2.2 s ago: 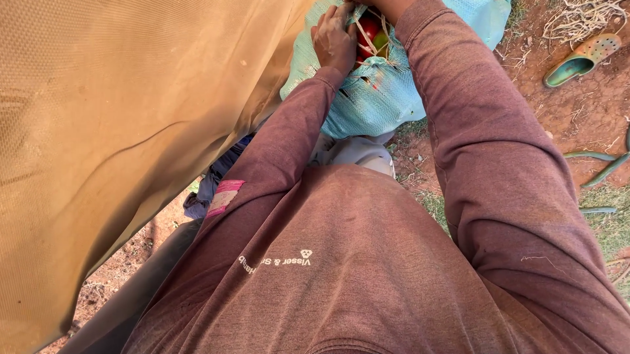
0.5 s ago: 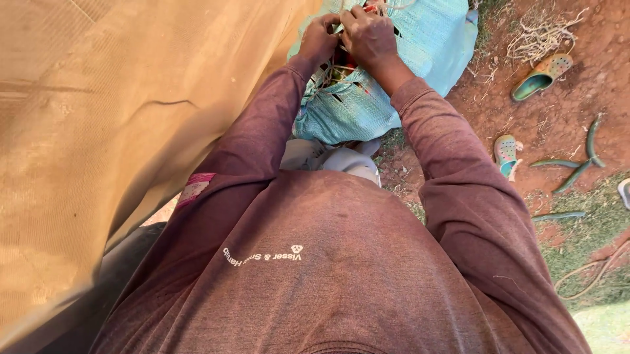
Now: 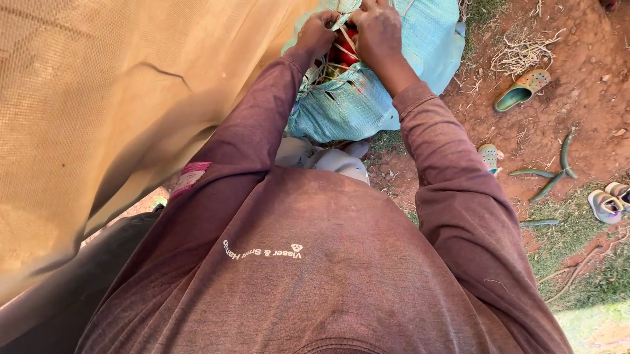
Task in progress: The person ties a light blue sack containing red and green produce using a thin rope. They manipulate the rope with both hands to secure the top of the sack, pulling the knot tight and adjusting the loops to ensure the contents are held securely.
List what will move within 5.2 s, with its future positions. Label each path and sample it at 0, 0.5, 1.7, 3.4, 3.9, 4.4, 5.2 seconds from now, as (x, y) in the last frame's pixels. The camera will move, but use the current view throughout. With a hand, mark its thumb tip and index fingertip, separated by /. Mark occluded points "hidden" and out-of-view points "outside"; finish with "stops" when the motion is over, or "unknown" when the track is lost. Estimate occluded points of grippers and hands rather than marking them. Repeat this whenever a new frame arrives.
thin beige rope: (345, 41) (344, 47) (363, 57) (381, 21) (384, 97) (367, 93) (412, 63)
light blue woven sack of produce: (374, 71) (372, 66) (365, 73) (374, 71) (369, 83) (372, 85) (382, 72)
left hand: (331, 38)/(346, 27) (335, 36)/(348, 23) (350, 35)/(345, 36) (360, 29)/(363, 21) (357, 32)/(356, 28) (347, 41)/(347, 44) (347, 31)/(357, 31)
right hand: (362, 31)/(353, 23) (346, 23)/(352, 25) (394, 77)/(407, 77) (389, 25)/(414, 37) unknown

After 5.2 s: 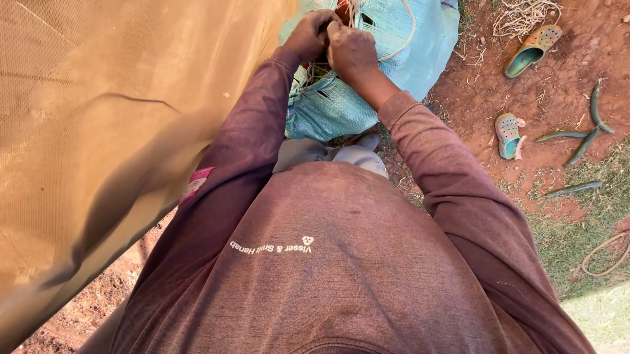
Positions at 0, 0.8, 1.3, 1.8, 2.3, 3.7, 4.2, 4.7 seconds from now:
thin beige rope: (399, 49) (355, 41) (364, 51) (382, 57) (370, 53) (342, 42) (347, 51) (346, 57)
light blue woven sack of produce: (372, 64) (363, 71) (367, 70) (366, 71) (367, 73) (347, 84) (355, 90) (366, 90)
left hand: (330, 32)/(340, 30) (327, 24)/(332, 22) (328, 24)/(336, 19) (333, 30)/(330, 42) (325, 40)/(329, 47) (345, 44)/(346, 40) (338, 53)/(334, 44) (338, 52)/(337, 59)
right hand: (334, 39)/(335, 33) (369, 37)/(389, 55) (380, 62)/(389, 81) (413, 81)/(422, 86) (394, 69)/(393, 64) (346, 49)/(358, 44) unknown

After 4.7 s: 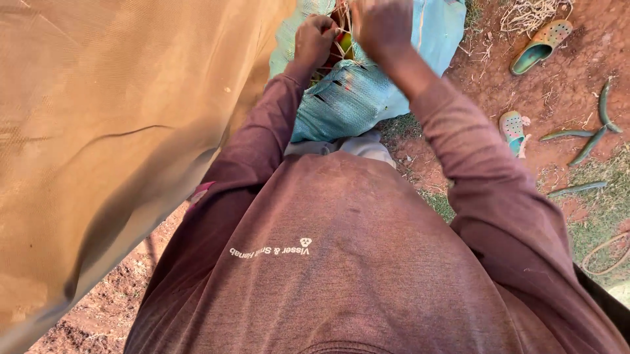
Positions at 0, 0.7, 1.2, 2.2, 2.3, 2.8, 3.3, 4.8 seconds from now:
thin beige rope: (345, 31) (346, 27) (345, 52) (338, 77) (340, 74) (336, 96) (363, 65) (338, 56)
light blue woven sack of produce: (366, 69) (375, 60) (375, 58) (370, 67) (372, 64) (368, 60) (361, 61) (356, 41)
left hand: (338, 28)/(336, 36) (336, 28)/(345, 28) (342, 51)/(348, 37) (320, 3)/(317, 27) (323, 7)/(317, 31) (320, 31)/(322, 31) (317, 29)/(320, 42) (319, 26)/(322, 27)
right hand: (353, 18)/(353, 12) (348, 38)/(356, 54) (334, 74)/(346, 89) (361, 135)/(362, 148) (363, 135)/(363, 149) (362, 129)/(362, 144) (372, 82)/(375, 104) (334, 19)/(337, 23)

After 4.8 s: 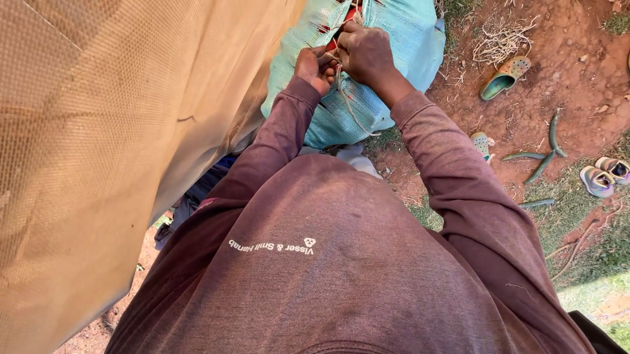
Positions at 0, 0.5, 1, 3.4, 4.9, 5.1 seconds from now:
thin beige rope: (343, 84) (343, 49) (343, 39) (350, 34) (353, 44) (352, 43)
light blue woven sack of produce: (359, 71) (350, 74) (347, 77) (358, 88) (368, 85) (367, 85)
left hand: (325, 54)/(329, 55) (326, 61)/(336, 55) (323, 63)/(329, 61) (357, 49)/(350, 50) (350, 47)/(350, 51) (349, 49)/(350, 49)
right hand: (342, 50)/(345, 54) (344, 36)/(359, 20) unknown

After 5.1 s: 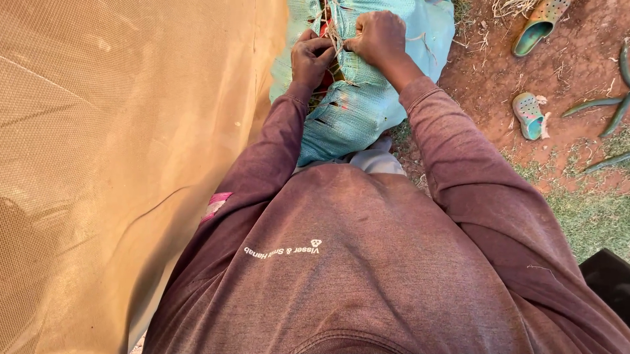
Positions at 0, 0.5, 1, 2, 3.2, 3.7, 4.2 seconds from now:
thin beige rope: (337, 39) (355, 50) (397, 59) (331, 43) hidden (341, 77) (341, 77)
light blue woven sack of produce: (362, 77) (377, 87) (410, 95) (393, 91) (355, 96) (356, 103) (366, 100)
left hand: (334, 47)/(335, 46) (327, 60)/(323, 65) (322, 67)/(326, 78) (297, 70)/(275, 85) (331, 83)/(316, 76) (328, 72)/(321, 66) (323, 71)/(328, 67)
right hand: (342, 43)/(367, 40) (375, 46)/(376, 41) (484, 105)/(488, 105) (461, 131)/(458, 131) unknown

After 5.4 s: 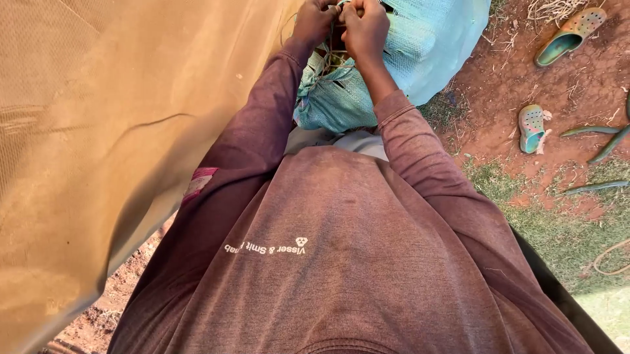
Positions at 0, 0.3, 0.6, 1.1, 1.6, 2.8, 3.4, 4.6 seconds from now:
thin beige rope: (338, 14) (352, 37) (341, 52) (324, 60) (329, 55) (345, 69) (343, 71) (331, 58)
light blue woven sack of produce: (389, 59) (388, 60) (381, 74) (381, 74) (381, 74) (365, 77) (364, 77) (367, 69)
left hand: (339, 6)/(342, 5) (341, 27)/(339, 22) (332, 23)/(350, 29) (324, 75)/(322, 87) (334, 92)/(328, 110) (333, 65)/(334, 51) (337, 67)/(333, 47) (324, 51)/(323, 47)
right hand: (347, 4)/(345, 15) (352, 62)/(350, 73) (353, 74)/(358, 82) (348, 116)/(341, 98) (332, 56)/(335, 61) (344, 79)/(337, 83) (340, 81)/(333, 93) (329, 79)/(325, 94)

